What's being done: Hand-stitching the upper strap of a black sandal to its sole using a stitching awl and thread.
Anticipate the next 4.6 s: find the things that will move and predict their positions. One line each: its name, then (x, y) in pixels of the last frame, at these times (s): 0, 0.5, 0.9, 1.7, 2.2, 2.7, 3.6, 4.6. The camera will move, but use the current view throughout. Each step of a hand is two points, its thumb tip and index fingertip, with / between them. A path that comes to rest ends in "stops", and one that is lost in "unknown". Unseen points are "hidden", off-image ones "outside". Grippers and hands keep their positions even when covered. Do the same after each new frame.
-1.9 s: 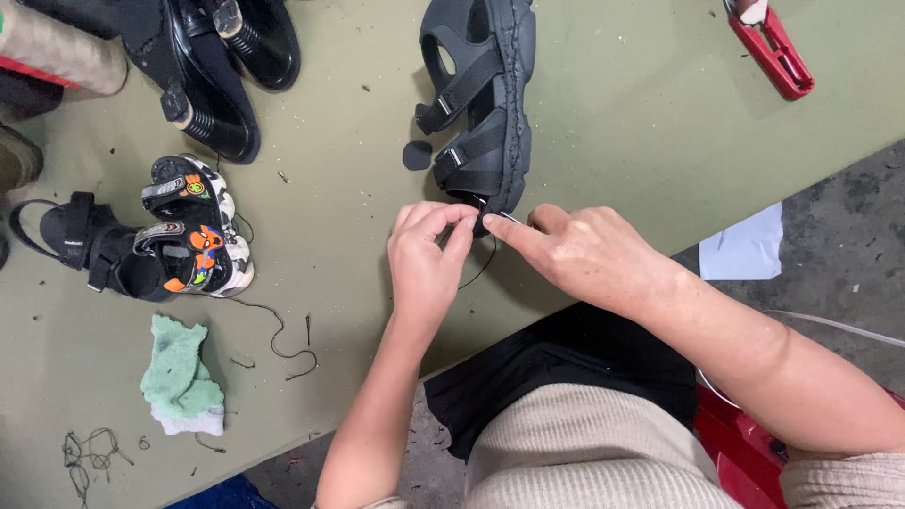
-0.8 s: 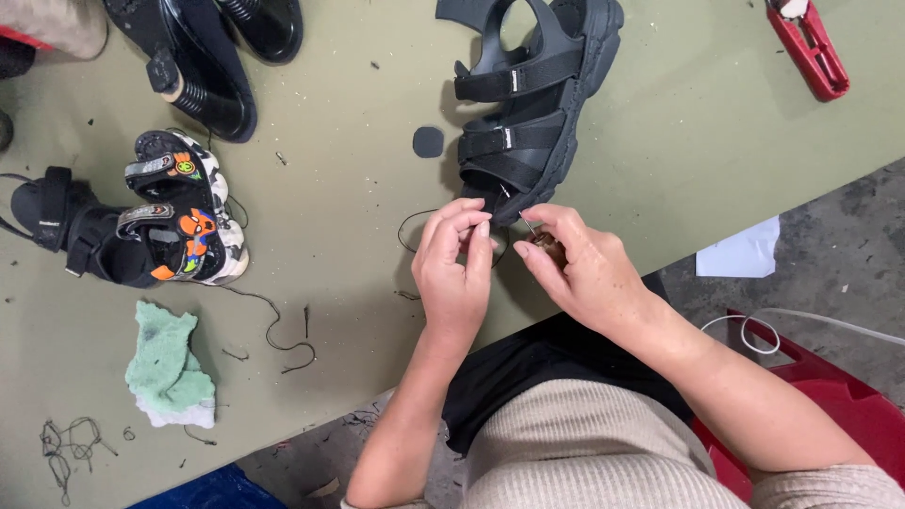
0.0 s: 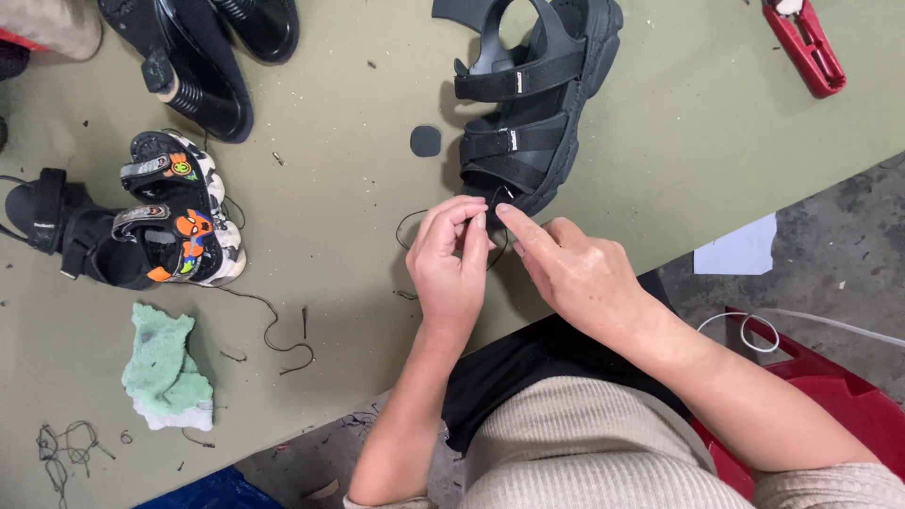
wooden-handled stitching awl: (532, 236) (538, 234) (541, 238) (547, 242) stops
black stitching thread: (499, 253) (498, 257) (498, 258) (495, 263) (494, 265) (502, 256) (408, 224) (511, 240)
left hand: (472, 214)/(482, 209) (471, 207)/(482, 196) (477, 211)/(488, 193) (478, 211)/(490, 191) (484, 208)/(504, 191) (492, 212)/(511, 197) (509, 230)/(510, 204) (513, 228)/(510, 203)
right hand: (530, 242)/(502, 207) (538, 243)/(498, 213) (523, 246)/(520, 197) (544, 246)/(495, 225) (539, 249)/(499, 240) (547, 247)/(555, 209) (545, 224)/(528, 211) (545, 236)/(537, 233)

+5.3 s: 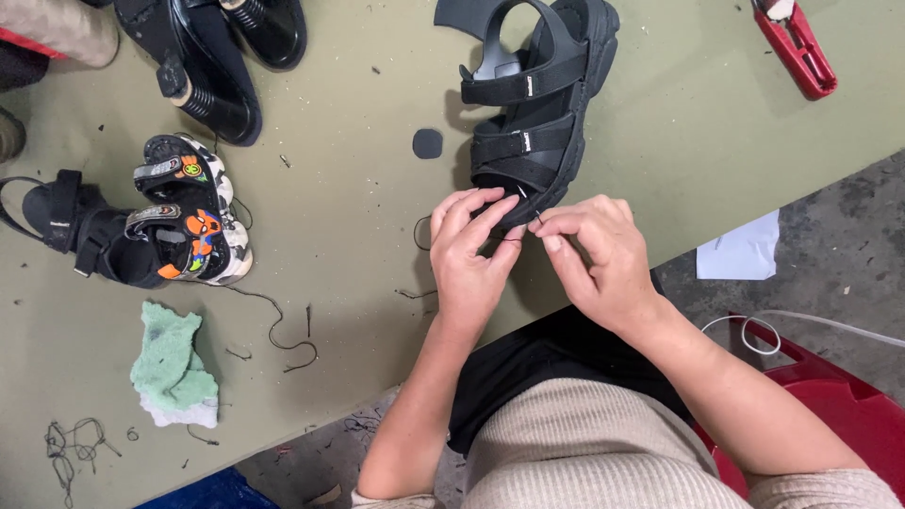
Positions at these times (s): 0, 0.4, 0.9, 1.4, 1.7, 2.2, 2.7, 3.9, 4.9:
black stitching thread: (511, 239) (538, 233) (540, 232) (534, 232) (532, 232) (506, 246) (508, 247) stops
left hand: (520, 223)/(516, 199) (524, 222)/(523, 199) (525, 223)/(519, 198) (526, 223)/(518, 199) (522, 223)/(502, 190) (454, 224)/(462, 196) (496, 204)/(509, 191) (509, 182)/(504, 165) (509, 201)/(511, 189)
right hand: (549, 232)/(538, 235) (567, 218)/(558, 232) (562, 229)/(569, 213) (545, 246)/(544, 239) (549, 232)/(546, 234) (550, 228)/(549, 228) stops

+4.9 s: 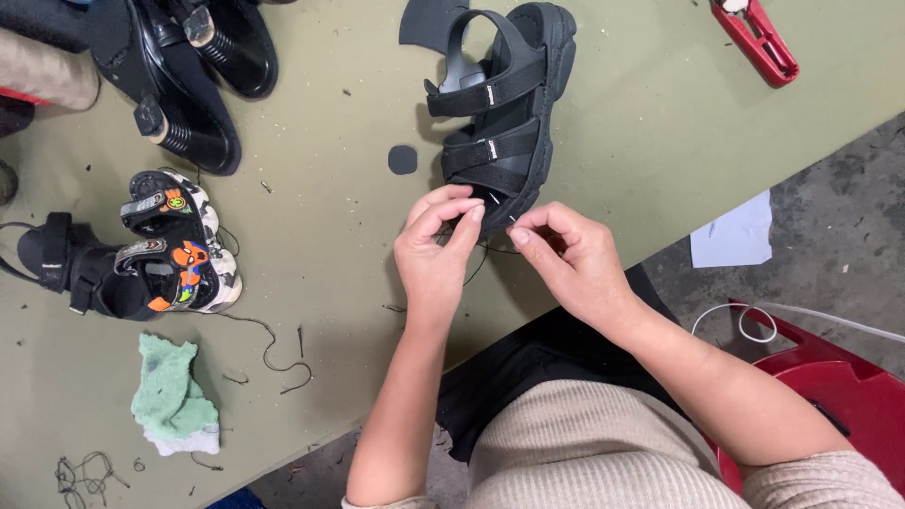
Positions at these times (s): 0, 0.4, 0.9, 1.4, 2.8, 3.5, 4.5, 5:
black stitching thread: (486, 252) (490, 249) (490, 250) (490, 251) (498, 248) (503, 237) (508, 235) (517, 221)
left hand: (480, 212)/(481, 200) (493, 207)/(492, 196) (486, 202)/(485, 189) (487, 201)/(484, 187) (481, 219)/(484, 209) (482, 228)/(488, 217) (490, 238)/(499, 234) (502, 227)/(510, 216)
right hand: (520, 231)/(517, 235) (511, 240)/(503, 238) (512, 241)/(506, 237) (512, 238)/(508, 235) (517, 222)/(511, 222) (519, 221)/(514, 220) (523, 220)/(519, 221) (530, 219)/(531, 213)

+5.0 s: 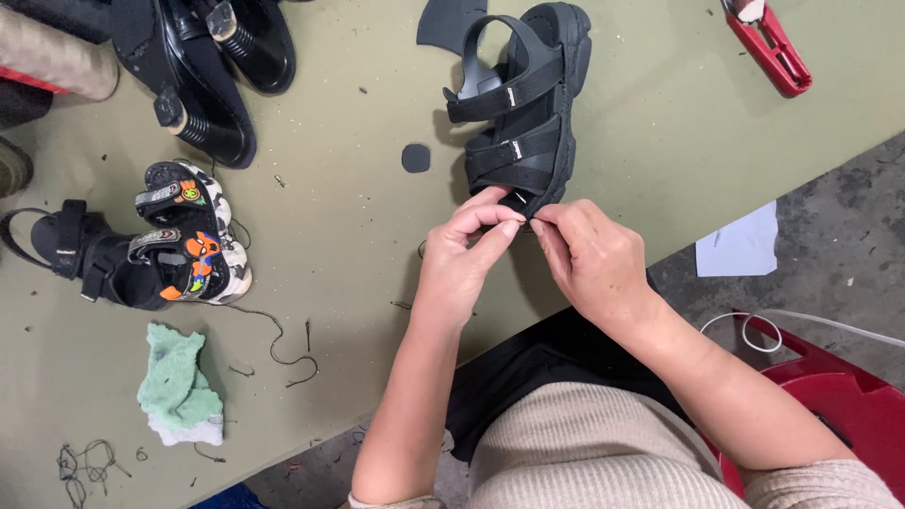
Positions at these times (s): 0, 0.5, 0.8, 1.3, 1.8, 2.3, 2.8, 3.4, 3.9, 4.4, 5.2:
wooden-handled stitching awl: (551, 241) (560, 250) (566, 255) stops
black stitching thread: (527, 223) (534, 225) (529, 238) (525, 252) (524, 256) (524, 247) (526, 195) (526, 206) stops
left hand: (513, 229)/(521, 218) (532, 214)/(534, 203) (531, 210)/(532, 198) (527, 205)/(529, 193) (530, 201)/(529, 188) (532, 201)/(529, 186) (524, 199)/(523, 183) (511, 207)/(513, 199) (508, 211)/(511, 198) (518, 218)/(521, 210) (517, 207)/(517, 203)
right hand: (540, 221)/(541, 216) (544, 218)/(548, 217) (550, 215)/(554, 215) (561, 216)/(559, 218) (542, 223)/(538, 201) (533, 204)/(530, 195) (538, 196)/(535, 190) (541, 211)/(541, 203) (539, 212)/(537, 207) stops

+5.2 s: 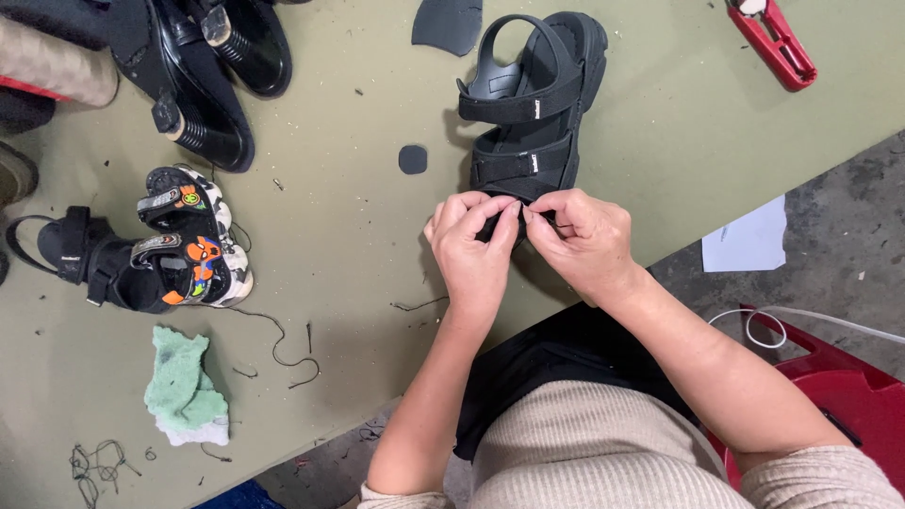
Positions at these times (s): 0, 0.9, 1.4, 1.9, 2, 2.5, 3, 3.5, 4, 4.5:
black stitching thread: (523, 209) (535, 215) (535, 217) (541, 223) (540, 223) (527, 258) (502, 290) (519, 290) stops
left hand: (514, 207)/(513, 203) (515, 212)/(516, 206) (507, 223)/(508, 221) (506, 232)/(510, 226) (507, 233)/(511, 227) (501, 228)/(510, 225) (508, 228)/(513, 225) (493, 236)/(499, 235) stops
right hand: (535, 210)/(536, 210) (556, 208)/(554, 208) (561, 211)/(562, 211) (586, 222)/(570, 221) (584, 226)/(568, 225) (539, 297)/(523, 299) (504, 334)/(488, 332) (535, 301)/(541, 272) (539, 277)/(554, 221) (542, 274)/(558, 221)

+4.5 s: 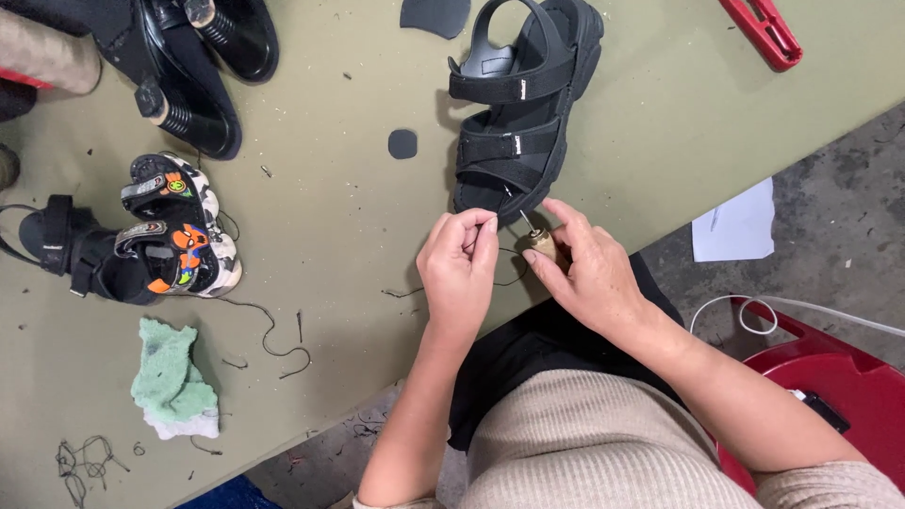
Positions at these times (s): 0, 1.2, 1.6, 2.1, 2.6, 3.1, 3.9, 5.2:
wooden-handled stitching awl: (540, 239) (544, 231) hidden hidden hidden (533, 257) stops
left hand: (486, 221)/(490, 218) (489, 210)/(490, 200) (494, 215)/(495, 205) (486, 216)/(497, 209) (487, 219)/(496, 216) (488, 227)/(496, 224) (488, 220)/(495, 215) (497, 211)/(500, 195)
right hand: (535, 257)/(549, 203) (533, 236)/(552, 202) (511, 196)/(507, 203) (524, 201)/(522, 199) (519, 202)/(517, 200) (521, 206)/(516, 203) (520, 201)/(520, 202) (502, 208)/(505, 209)

